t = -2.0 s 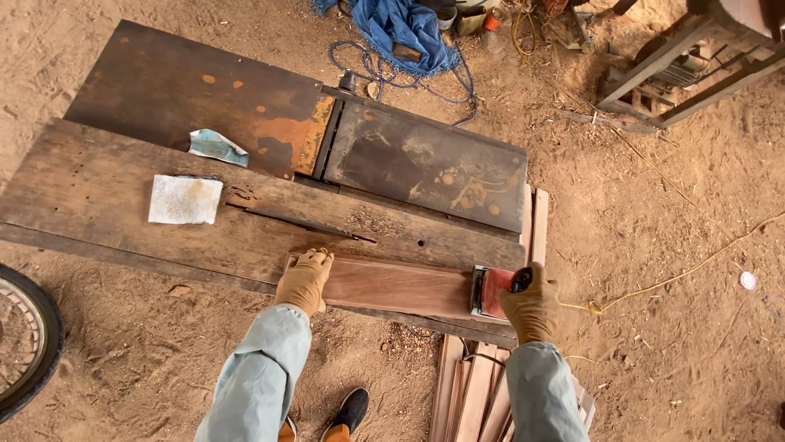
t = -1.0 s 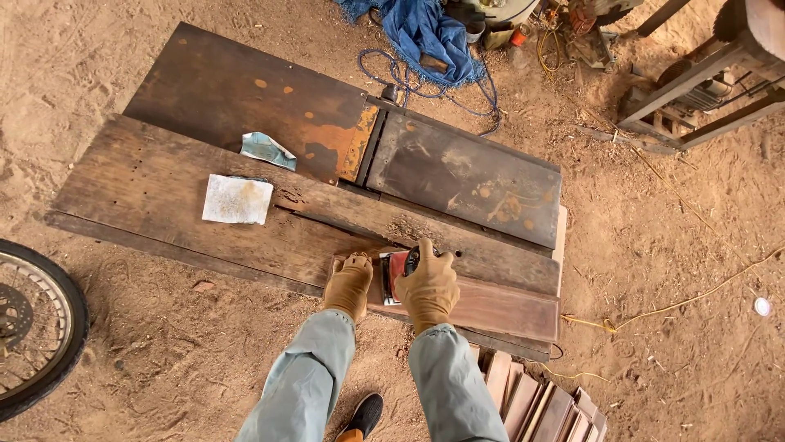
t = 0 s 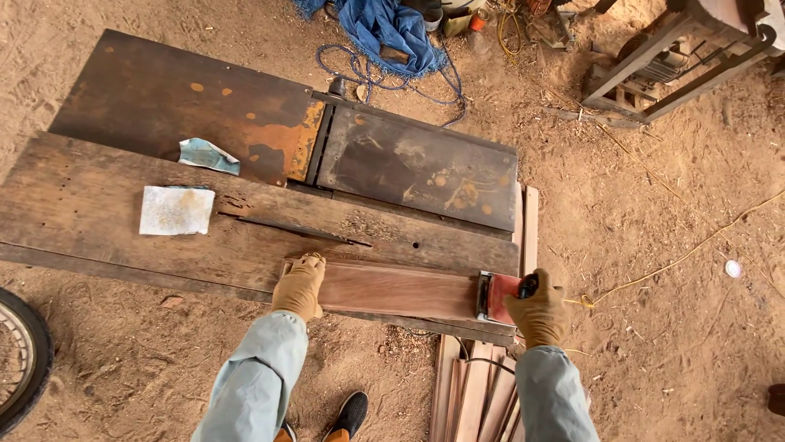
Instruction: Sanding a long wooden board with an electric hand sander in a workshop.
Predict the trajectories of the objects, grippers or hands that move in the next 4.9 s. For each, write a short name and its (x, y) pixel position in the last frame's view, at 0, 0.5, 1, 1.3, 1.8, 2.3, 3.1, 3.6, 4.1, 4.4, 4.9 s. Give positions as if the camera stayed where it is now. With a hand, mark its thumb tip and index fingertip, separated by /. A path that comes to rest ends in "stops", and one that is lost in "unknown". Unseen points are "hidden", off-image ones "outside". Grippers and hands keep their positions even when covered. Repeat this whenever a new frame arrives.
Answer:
red electric hand sander: (503, 298) (500, 298) (473, 293) (499, 296) (444, 291) (494, 299) (416, 283) (377, 285) (492, 301) (519, 303) (436, 282)
right hand: (514, 291)/(531, 274) (508, 295)/(525, 274) (480, 291)/(497, 264) (505, 292)/(526, 271) (447, 288)/(467, 261) (502, 298)/(522, 278) (423, 282)/(441, 255) (378, 278)/(398, 254) (497, 301)/(519, 281) (524, 302)/(549, 280) (445, 281)/(461, 254)

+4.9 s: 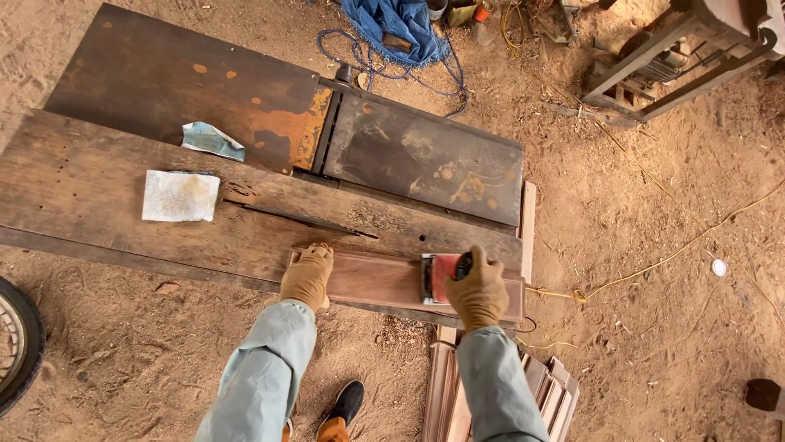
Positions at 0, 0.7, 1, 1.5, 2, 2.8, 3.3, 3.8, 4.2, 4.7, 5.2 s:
red electric hand sander: (445, 277) (392, 270) (468, 281) (516, 298) (458, 294) (333, 278) (349, 282) (465, 288) (525, 287) (522, 292) (515, 287)
left hand: (326, 301)/(326, 249) (328, 303)/(329, 250) (330, 306)/(330, 248) (327, 308)/(329, 246) (326, 308)/(325, 248) (293, 293)/(296, 263) (289, 287)/(289, 267) (363, 313)/(358, 257) (392, 320)/(383, 261) stops
right hand: (454, 276)/(471, 250) (395, 261)/(412, 241) (476, 277)/(491, 256) (525, 295)/(546, 279) (459, 291)/(484, 269) (335, 266)/(358, 240) (353, 277)/(373, 244) (473, 285)/(495, 262) (532, 282)/(552, 269) (527, 290)/(549, 270) (520, 284)/(544, 265)

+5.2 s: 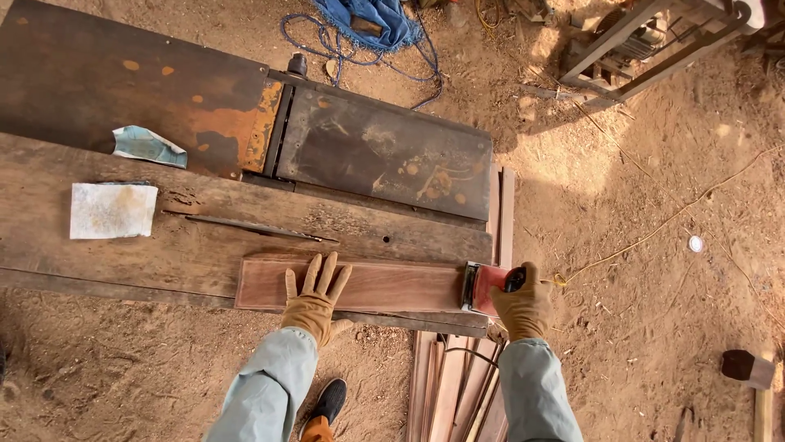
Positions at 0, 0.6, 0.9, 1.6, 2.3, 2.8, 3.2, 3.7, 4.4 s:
red electric hand sander: (491, 290) (467, 290) (458, 286) (358, 289) (494, 294) (446, 289) (366, 282) (323, 283) (475, 290)
left hand: (356, 327)/(347, 266) (336, 319)/(328, 265) (296, 309)/(289, 272) (273, 298)/(284, 272) (269, 297)/(285, 276) (254, 293)/(282, 277) (265, 293)/(284, 276) (272, 304)/(288, 277) (270, 299)/(288, 280)
right hand: (495, 286)/(520, 266) (476, 284)/(495, 269) (463, 281)/(487, 265) (359, 283)/(376, 256) (504, 289)/(522, 275) (452, 286)/(473, 265) (373, 278)/(390, 249) (314, 269)/(346, 248) (489, 283)/(507, 271)

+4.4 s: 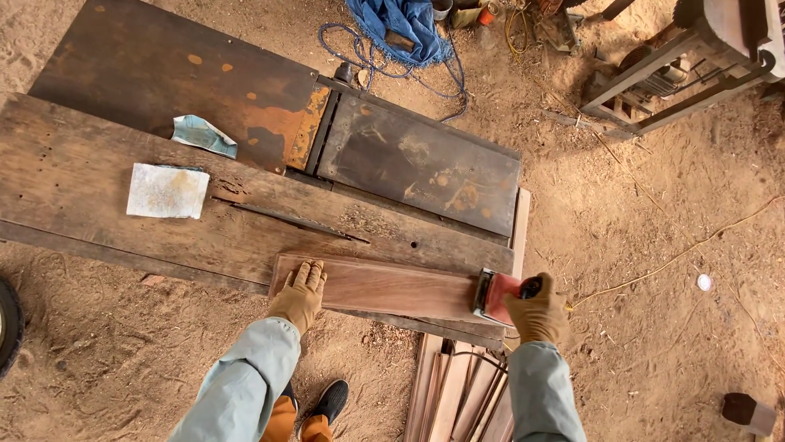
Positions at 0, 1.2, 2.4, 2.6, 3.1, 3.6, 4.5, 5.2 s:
red electric hand sander: (502, 297) (386, 289) (507, 302) (493, 299) (419, 294) (471, 306) (488, 310) (447, 314)
long reddish wooden board: (386, 290) (392, 293) (385, 287) (373, 285) (355, 284) (357, 288) (365, 291) (362, 296)
left hand: (303, 290)/(319, 273) (298, 294)/(321, 272) (306, 301)/(313, 272) (270, 287)/(292, 268) (294, 305)/(289, 261) (295, 308)/(291, 263) (298, 306)/(294, 264) (269, 282)/(295, 267)
right hand: (516, 291)/(534, 282) (390, 278)/(411, 259) (512, 299)/(538, 282) (503, 296)/(521, 283) (418, 280)/(446, 269) (476, 302)/(499, 284) (489, 306)/(515, 290) (449, 307)/(479, 288)

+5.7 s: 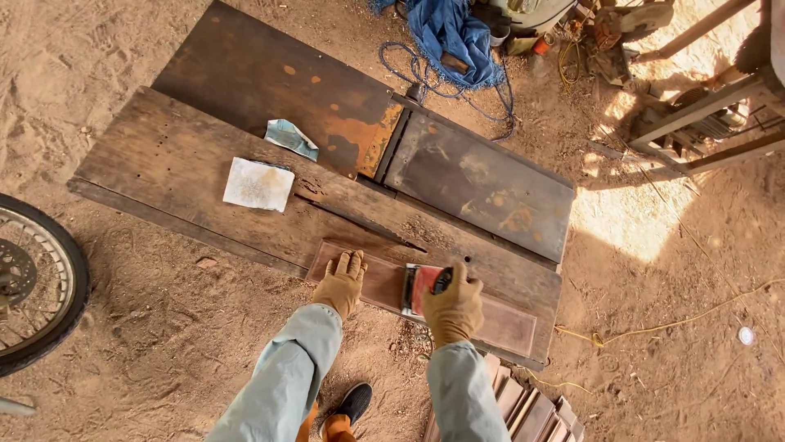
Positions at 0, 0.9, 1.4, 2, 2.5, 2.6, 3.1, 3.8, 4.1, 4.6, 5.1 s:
red electric hand sander: (426, 291) (498, 313) (531, 334) (463, 311) (401, 288) (393, 287) (375, 283) (331, 265) (350, 270) (437, 296) (511, 320)
left hand: (356, 295)/(364, 261) (355, 298)/(358, 261) (357, 300)/(356, 263) (350, 286)/(364, 263) (348, 289)/(360, 263) (345, 287)/(360, 262) (314, 281)/(310, 261) (317, 284)/(313, 269) (317, 282)/(313, 261) (336, 284)/(332, 254) (400, 335)/(398, 272)
right hand: (427, 281)/(453, 264) (504, 305)/(525, 293) (535, 332)/(562, 317) (468, 304)/(491, 289) (395, 275)/(426, 263) (391, 275)/(419, 258) (372, 272)/(399, 254) (331, 255)/(356, 231) (351, 265)/(375, 238) (438, 290)/(465, 273) (515, 315)/(542, 304)

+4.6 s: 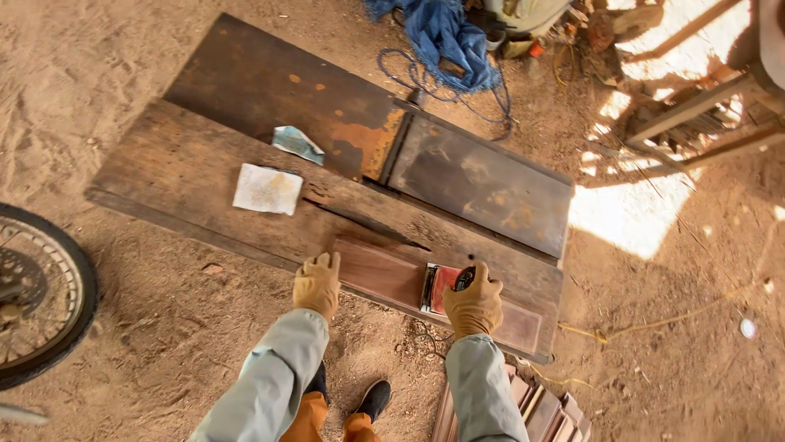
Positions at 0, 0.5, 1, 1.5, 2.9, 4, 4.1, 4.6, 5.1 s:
red electric hand sander: (446, 290) (520, 309) (531, 316) (485, 303) (458, 294) (537, 320) (549, 326) (636, 240) (568, 109)
long reddish wooden board: (433, 295) (428, 286) (431, 287) (426, 284) (418, 284) (424, 294) (423, 296) (448, 294) (451, 292)
left hand: (345, 284)/(340, 255) (412, 330)/(406, 268) (413, 336)/(408, 272) (405, 336)/(406, 269) (363, 290)/(360, 254) (360, 298)/(357, 260) (360, 297)/(356, 260) (381, 299)/(376, 260) (404, 303)/(383, 264)
right hand: (447, 284)/(473, 265) (524, 304)/(550, 290) (533, 312)/(559, 298) (488, 298)/(513, 281) (463, 284)/(490, 280) (541, 317)/(565, 301) (553, 319)/(576, 305) (631, 242)/(645, 222) (568, 130)/(592, 96)

